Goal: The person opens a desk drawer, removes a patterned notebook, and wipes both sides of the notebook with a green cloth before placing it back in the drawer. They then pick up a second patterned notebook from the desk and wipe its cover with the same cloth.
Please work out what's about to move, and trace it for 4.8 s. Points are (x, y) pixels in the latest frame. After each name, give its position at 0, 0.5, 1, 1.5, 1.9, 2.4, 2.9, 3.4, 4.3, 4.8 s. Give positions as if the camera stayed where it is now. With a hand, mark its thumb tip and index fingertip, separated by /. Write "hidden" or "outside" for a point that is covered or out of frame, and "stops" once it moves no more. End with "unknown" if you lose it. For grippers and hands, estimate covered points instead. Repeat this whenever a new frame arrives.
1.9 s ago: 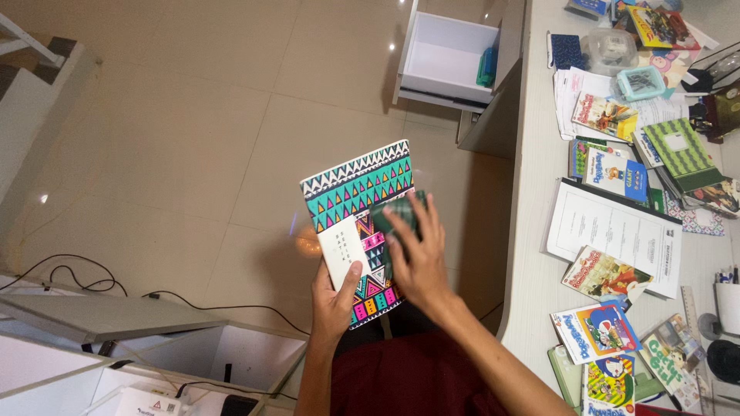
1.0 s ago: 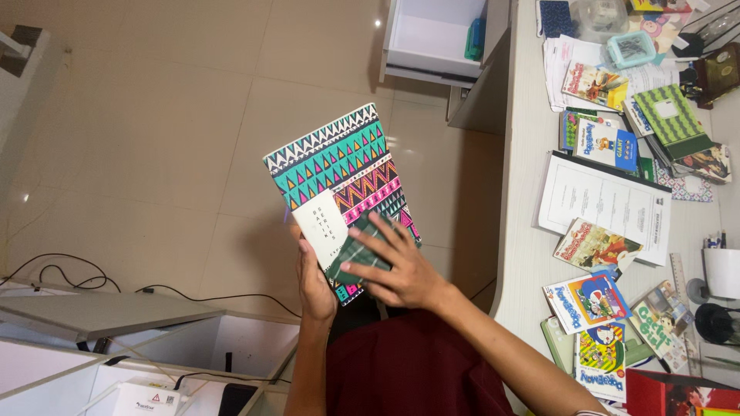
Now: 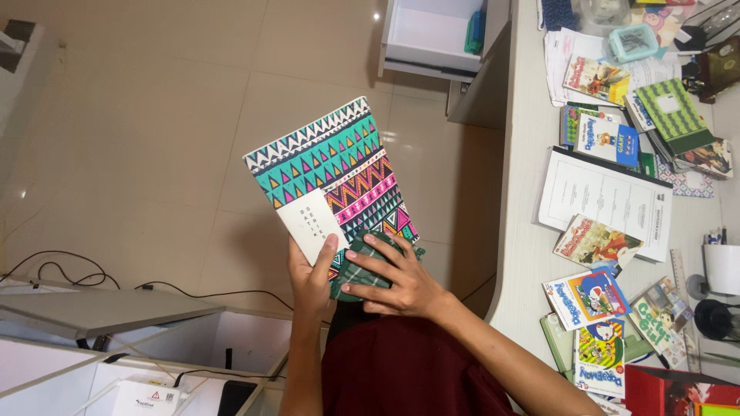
teal and pink geometric patterned notebook: (332, 196) (329, 197) (337, 204) (313, 199) (346, 209) (337, 207) (320, 217) (324, 210) (368, 232) (340, 230)
green plaid cloth: (368, 266) (387, 257) (408, 251) (424, 222) (419, 217) (349, 265) (362, 234) (344, 275) (346, 181) (383, 220)
left hand: (329, 238)/(318, 218) (326, 235)/(317, 214) (326, 231)/(315, 212) (306, 239)/(299, 222) (335, 242)/(333, 226) (292, 252)/(317, 231) (294, 253)/(314, 232) (275, 254)/(305, 220) (347, 250)/(358, 239) (326, 250)/(337, 236)
right hand: (360, 310)/(347, 291) (371, 277)/(365, 275) (391, 272)/(390, 272) (424, 241)/(408, 230) (422, 231)/(412, 207) (338, 300)/(326, 271) (359, 251)/(354, 225) (344, 304)/(328, 285) (344, 204)/(338, 174) (382, 212)/(377, 195)

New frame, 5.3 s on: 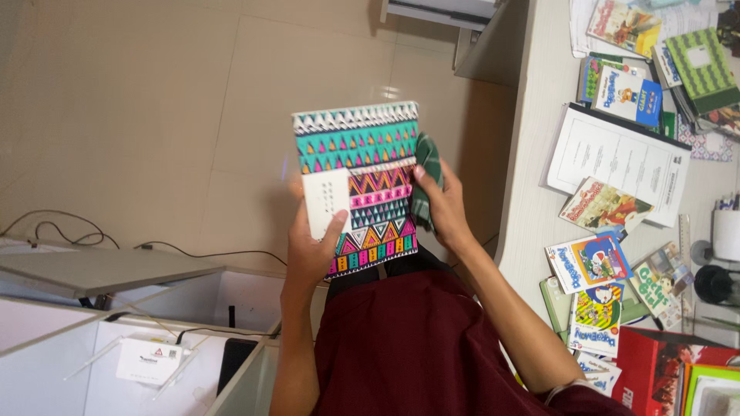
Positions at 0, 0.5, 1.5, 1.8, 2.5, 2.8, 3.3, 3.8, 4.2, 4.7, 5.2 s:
teal and pink geometric patterned notebook: (360, 191) (371, 208) (382, 207) (358, 182) (298, 146) (275, 148) (324, 154) (370, 176) (388, 200) (391, 186) (364, 155)
green plaid cloth: (427, 177) (421, 148) (430, 138) (414, 179) (378, 198) (351, 235) (398, 192) (425, 188) (448, 194) (436, 203) (428, 203)
left hand: (341, 213)/(333, 194) (349, 228)/(347, 218) (362, 226)/(364, 210) (338, 212)/(336, 197) (302, 197)/(286, 183) (295, 204)/(260, 197) (332, 206)/(313, 186) (342, 210)/(342, 191) (355, 223)/(357, 202) (358, 212)/(357, 194) (346, 185)/(320, 167)
right hand: (418, 169)/(412, 157) (413, 154)/(411, 136) (430, 129)/(426, 121) (419, 141)/(408, 132) (398, 171)/(367, 165) (360, 201)/(340, 192) (411, 163)/(381, 163) (441, 150)/(407, 165) (479, 153)/(437, 158) (453, 181)/(432, 171) (421, 181)/(416, 167)

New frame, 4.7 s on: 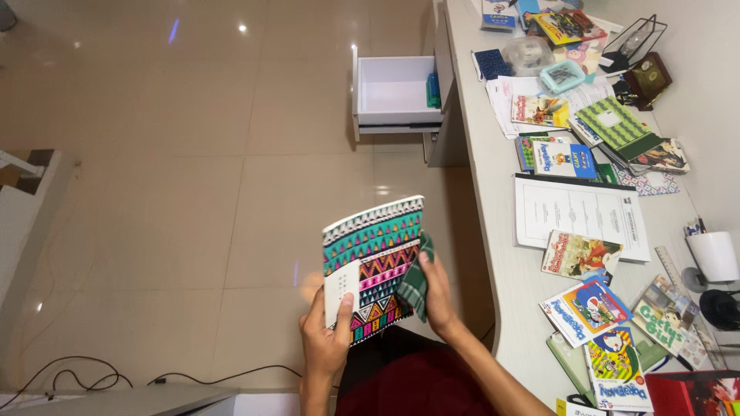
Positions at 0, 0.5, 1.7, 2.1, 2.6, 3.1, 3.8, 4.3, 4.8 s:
teal and pink geometric patterned notebook: (372, 270) (348, 248) (323, 144) (287, 102) (289, 67) (313, 27) (357, 9) outside (392, 4)
green plaid cloth: (416, 278) (411, 280) (372, 167) (329, 123) (327, 87) (344, 59) (374, 44) (386, 32) (377, 16)
left hand: (346, 297)/(344, 282) (335, 276)/(312, 265) (302, 157)/(299, 152) (264, 110)/(263, 113) (267, 72)/(266, 74) (294, 20)/(292, 20) outside outside outside/(388, 3)
right hand: (425, 257)/(409, 252) (400, 262)/(395, 251) (354, 154)/(357, 148) (311, 111)/(319, 110) (315, 74)/(325, 77) (336, 47)/(344, 54) (369, 32)/(376, 43) (388, 20)/(396, 35) (381, 7)/(385, 22)

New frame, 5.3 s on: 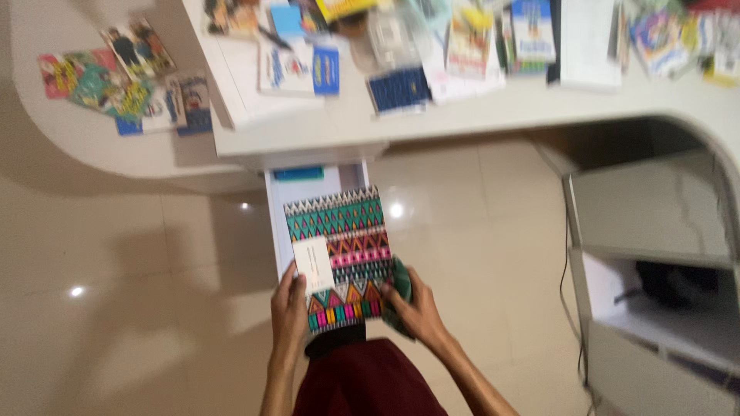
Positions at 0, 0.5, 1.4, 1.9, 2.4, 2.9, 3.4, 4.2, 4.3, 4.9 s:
teal and pink geometric patterned notebook: (339, 259) (314, 262) (334, 238) (327, 246) (320, 251) (334, 243) stops
green plaid cloth: (399, 292) (368, 305) (369, 258) (349, 252) (341, 245) (360, 230) (343, 256) (336, 257) stops
left hand: (300, 282)/(296, 267) (288, 277)/(282, 254) (305, 248)/(289, 220) (309, 248)/(315, 240) (297, 242)/(306, 237) (306, 240)/(312, 233) (306, 238)/(313, 231) (308, 239)/(314, 224) (309, 241)/(312, 223) (315, 261)/(315, 250)
right hand: (384, 287)/(388, 275) (355, 299)/(364, 286) (375, 264)/(368, 249) (356, 258)/(347, 246) (348, 253)/(340, 239) (362, 238)/(363, 224) (345, 265)/(343, 250) (334, 266)/(337, 255) (335, 267)/(338, 258) (341, 265)/(342, 258)

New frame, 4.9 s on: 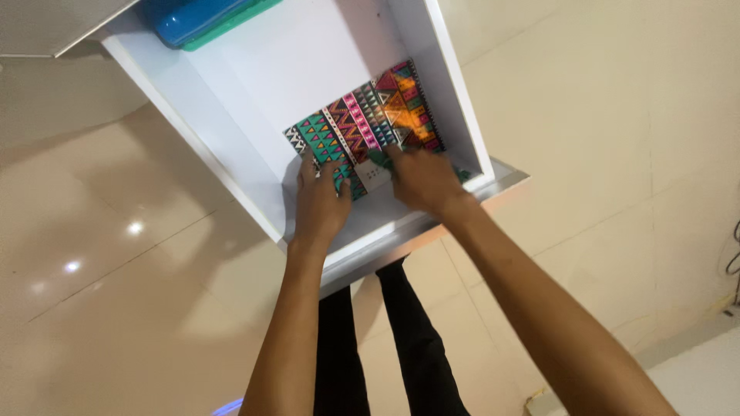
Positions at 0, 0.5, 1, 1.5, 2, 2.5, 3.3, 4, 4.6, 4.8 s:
teal and pink geometric patterned notebook: (364, 129) (365, 148) stops
green plaid cloth: (384, 159) (409, 254) (459, 357) outside outside outside outside hidden hidden hidden
left hand: (347, 180)/(338, 160) (393, 255)/(386, 232) (401, 359)/(398, 316) outside outside unknown
right hand: (399, 174)/(395, 157) (403, 258)/(408, 224) (462, 376)/(462, 337) outside outside outside unknown

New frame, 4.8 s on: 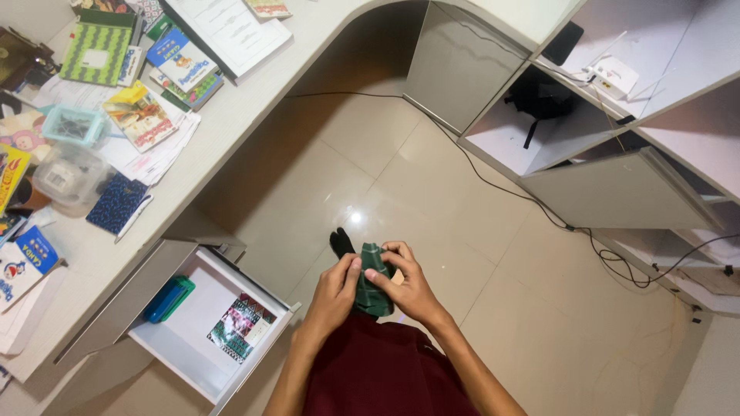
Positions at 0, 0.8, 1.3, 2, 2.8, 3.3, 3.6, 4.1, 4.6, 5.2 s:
green plaid cloth: (373, 280) (350, 160) (320, 110) (315, 38) outside outside outside outside outside outside
left hand: (358, 261)/(363, 262) (336, 141)/(344, 142) (309, 92)/(316, 94) (271, 42)/(277, 48) outside outside outside outside outside outside
right hand: (368, 274)/(371, 267) (342, 153)/(350, 153) (313, 101)/(327, 92) (320, 24)/(316, 20) outside outside outside outside outside outside

